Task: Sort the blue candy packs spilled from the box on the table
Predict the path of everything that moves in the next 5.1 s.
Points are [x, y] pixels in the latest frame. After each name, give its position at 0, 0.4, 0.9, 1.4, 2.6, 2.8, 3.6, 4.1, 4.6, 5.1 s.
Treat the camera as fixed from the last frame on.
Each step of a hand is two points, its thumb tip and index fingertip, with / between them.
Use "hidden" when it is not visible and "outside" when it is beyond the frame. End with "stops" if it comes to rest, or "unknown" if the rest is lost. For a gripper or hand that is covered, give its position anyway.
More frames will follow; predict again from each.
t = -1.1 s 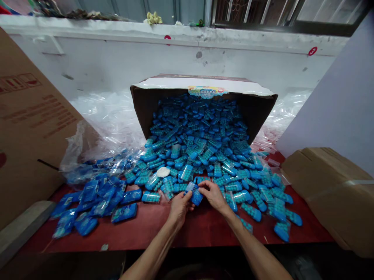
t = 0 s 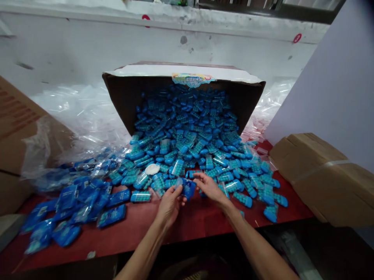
blue plastic wrapper: [187, 187] [192, 177] [193, 182] [191, 182] [183, 190] [183, 190] [185, 191] [188, 194] [174, 192] [96, 244]
teal and blue candy pack: hidden [203, 192] [203, 192] [203, 192] [197, 191] [196, 191] [191, 193] [190, 196] [174, 192] [96, 244]
left hand: [183, 186]/[180, 188] [193, 175]/[192, 178] [193, 183]/[193, 185] [185, 184]/[187, 189] [177, 187]/[179, 189] [177, 187]/[180, 189] [183, 188]/[186, 188] [185, 193]/[189, 192] [162, 192]/[167, 192] [150, 200]/[155, 199]
right hand: [193, 179]/[192, 176] [196, 175]/[196, 168] [196, 182]/[195, 172] [199, 179]/[196, 174] [201, 196]/[193, 188] [200, 196]/[193, 187] [194, 200]/[191, 179] [193, 200]/[190, 178] [191, 193]/[188, 186] [187, 194]/[187, 196]

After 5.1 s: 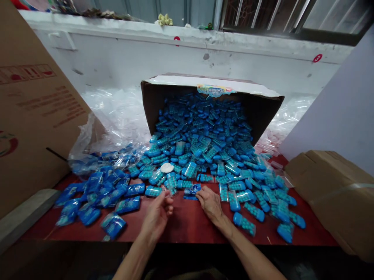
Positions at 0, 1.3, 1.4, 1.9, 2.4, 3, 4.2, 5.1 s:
blue plastic wrapper: [195, 189] [197, 193] [196, 193] [198, 195] [200, 192] [201, 193] [197, 185] [196, 174]
teal and blue candy pack: [234, 201] [234, 201] [234, 201] [234, 201] [234, 201] [237, 198] [211, 180] [200, 177]
left hand: [166, 193]/[169, 193] [198, 192]/[197, 194] [198, 192]/[196, 195] [196, 196]/[195, 202] [198, 193]/[197, 195] [200, 194]/[198, 201] [192, 180]/[193, 186] [195, 173]/[198, 177]
right hand: [198, 195]/[197, 197] [199, 190]/[197, 196] [199, 190]/[199, 198] [205, 186]/[204, 195] [210, 196]/[203, 186] [244, 198]/[238, 195] [215, 178]/[216, 171] [205, 178]/[204, 173]

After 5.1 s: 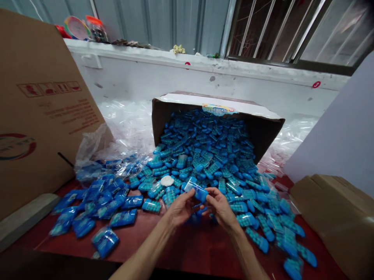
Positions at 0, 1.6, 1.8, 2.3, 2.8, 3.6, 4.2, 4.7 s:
blue plastic wrapper: [196, 191] [133, 206] stops
teal and blue candy pack: [200, 194] [133, 206] stops
teal and blue candy pack: hidden hidden hidden [222, 208] [222, 208] [216, 206] [210, 208] [208, 207]
left hand: [195, 189]/[198, 193] [193, 209]/[191, 208] [196, 206]/[197, 207] [197, 197]/[197, 203] [195, 198]/[194, 202] [192, 201]/[192, 208] stops
right hand: [205, 195]/[205, 190] [201, 209]/[197, 211] [200, 208]/[199, 199] [199, 198]/[200, 206] [199, 203]/[199, 209] [217, 211]/[213, 206] [206, 214]/[204, 202] [205, 212]/[204, 200]

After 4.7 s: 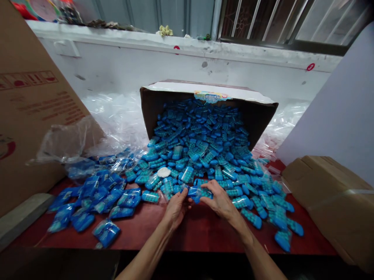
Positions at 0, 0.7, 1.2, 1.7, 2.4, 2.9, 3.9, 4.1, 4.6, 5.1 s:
blue plastic wrapper: [194, 194] [189, 190] [190, 190] [195, 194] [171, 189] [102, 218] stops
teal and blue candy pack: [204, 194] [198, 195] [192, 196] [198, 197] [171, 189] [102, 218] stops
teal and blue candy pack: [202, 183] [202, 183] [202, 183] [202, 183] [202, 183] [201, 182] [198, 192] [197, 196] [204, 192] [211, 195]
left hand: [188, 187]/[189, 194] [192, 190]/[195, 194] [189, 187]/[195, 188] [198, 198]/[203, 199] [177, 195]/[180, 196] [159, 199]/[164, 196] [197, 187]/[202, 187] [197, 189]/[199, 190] [199, 186]/[208, 192] [194, 200]/[197, 200]
right hand: [202, 198]/[200, 188] [196, 199]/[195, 189] [197, 201]/[194, 189] [203, 201]/[198, 186] [196, 197]/[194, 191] [204, 185]/[199, 176] [196, 198]/[198, 184] [195, 200]/[196, 187] [203, 199]/[204, 186] [209, 196]/[212, 188]

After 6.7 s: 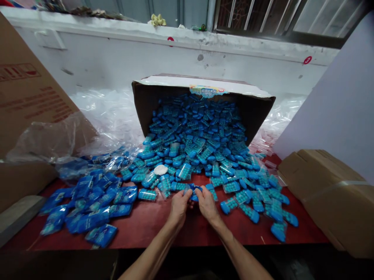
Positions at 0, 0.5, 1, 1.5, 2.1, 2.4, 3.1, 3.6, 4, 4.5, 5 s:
teal and blue candy pack: [212, 192] [211, 189] [210, 186] [209, 184] [211, 187] [208, 184] [203, 185] [203, 187] [202, 190] [203, 190] [199, 192]
left hand: [193, 189]/[192, 195] [194, 185]/[193, 191] [191, 185]/[191, 190] [185, 183]/[187, 191] [185, 187]/[185, 193] [186, 188]/[187, 194] [186, 186]/[186, 192] [185, 185]/[185, 191] [183, 184]/[184, 190] [184, 184]/[185, 189] [187, 186]/[189, 189]
right hand: [197, 189]/[198, 196] [201, 180]/[202, 187] [196, 183]/[197, 174] [205, 193]/[207, 186] [207, 188]/[208, 177] [210, 182]/[213, 175] [206, 188]/[212, 176] [205, 192]/[210, 181] [203, 195]/[209, 184] [204, 194]/[210, 184] [200, 197]/[205, 186]

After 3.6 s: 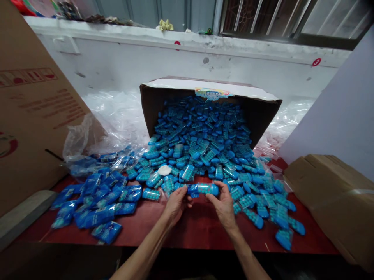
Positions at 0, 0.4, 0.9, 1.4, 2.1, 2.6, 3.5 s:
teal and blue candy pack: [206, 189] [205, 191] [206, 191] [202, 194] [199, 195] [200, 198] [195, 196]
left hand: [188, 186]/[188, 192] [187, 185]/[187, 191] [188, 185]/[188, 190] [191, 187]/[192, 191] [197, 192]/[202, 195] [199, 198]/[203, 196] [197, 198]/[201, 197]
right hand: [208, 194]/[214, 183] [206, 196]/[212, 186] [207, 196]/[213, 186] [203, 199]/[209, 188] [203, 200]/[206, 182] [201, 213]/[199, 183] [202, 212]/[198, 186]

